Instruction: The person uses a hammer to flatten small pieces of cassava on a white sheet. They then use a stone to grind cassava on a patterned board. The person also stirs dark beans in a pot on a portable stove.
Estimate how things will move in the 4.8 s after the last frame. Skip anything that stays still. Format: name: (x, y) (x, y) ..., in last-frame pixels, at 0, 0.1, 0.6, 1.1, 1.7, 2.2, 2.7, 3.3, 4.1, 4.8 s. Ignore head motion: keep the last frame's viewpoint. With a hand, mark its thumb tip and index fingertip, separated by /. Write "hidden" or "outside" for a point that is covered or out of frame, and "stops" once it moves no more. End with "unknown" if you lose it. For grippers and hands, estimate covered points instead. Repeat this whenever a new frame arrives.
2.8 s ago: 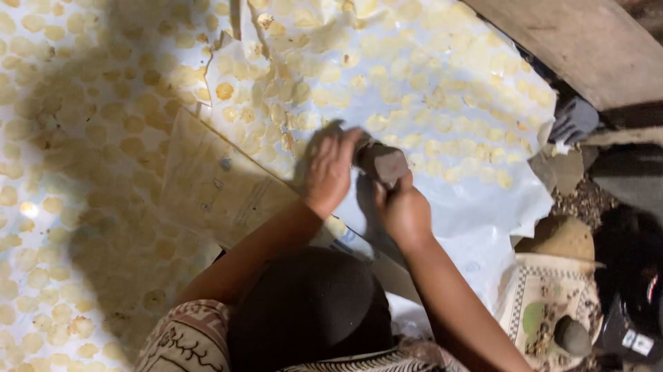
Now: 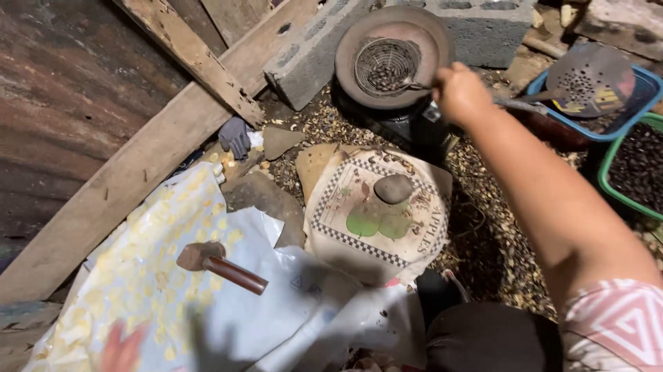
round gray grinding stone: (394, 188) (394, 188) (394, 188) (394, 188) (394, 187) (394, 186) (392, 198) (386, 198) (373, 203) (367, 202)
left hand: (214, 362)/(167, 314) (250, 334)/(215, 288) (274, 314)/(278, 295) (289, 306)/(292, 288) (347, 192)/(346, 197) (372, 215)/(369, 206) (376, 214)/(370, 208) (359, 214)/(358, 209) (356, 220)/(351, 214) (363, 216)/(354, 207)
right hand: (438, 92)/(440, 88) (415, 93)/(416, 88) (396, 87)/(399, 72) (401, 90)/(401, 86) (366, 186)/(361, 186) (396, 185)/(393, 170) (395, 208)/(395, 186) (387, 206)/(392, 188) (377, 210)/(376, 190) (373, 215)/(369, 194)

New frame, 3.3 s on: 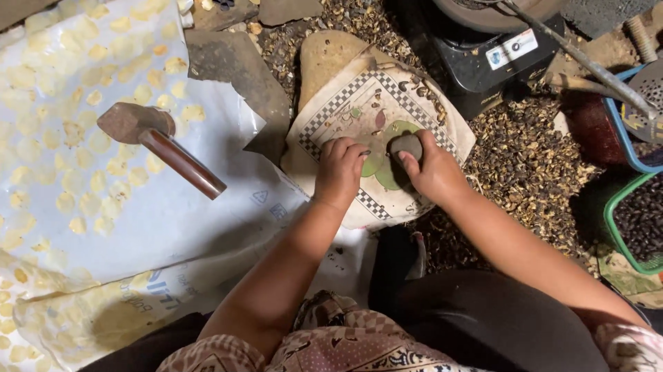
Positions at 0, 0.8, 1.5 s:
round gray grinding stone: (405, 149) (388, 150) (383, 147)
right hand: (402, 159)/(414, 139) (390, 160)/(396, 135) (385, 165)/(389, 137)

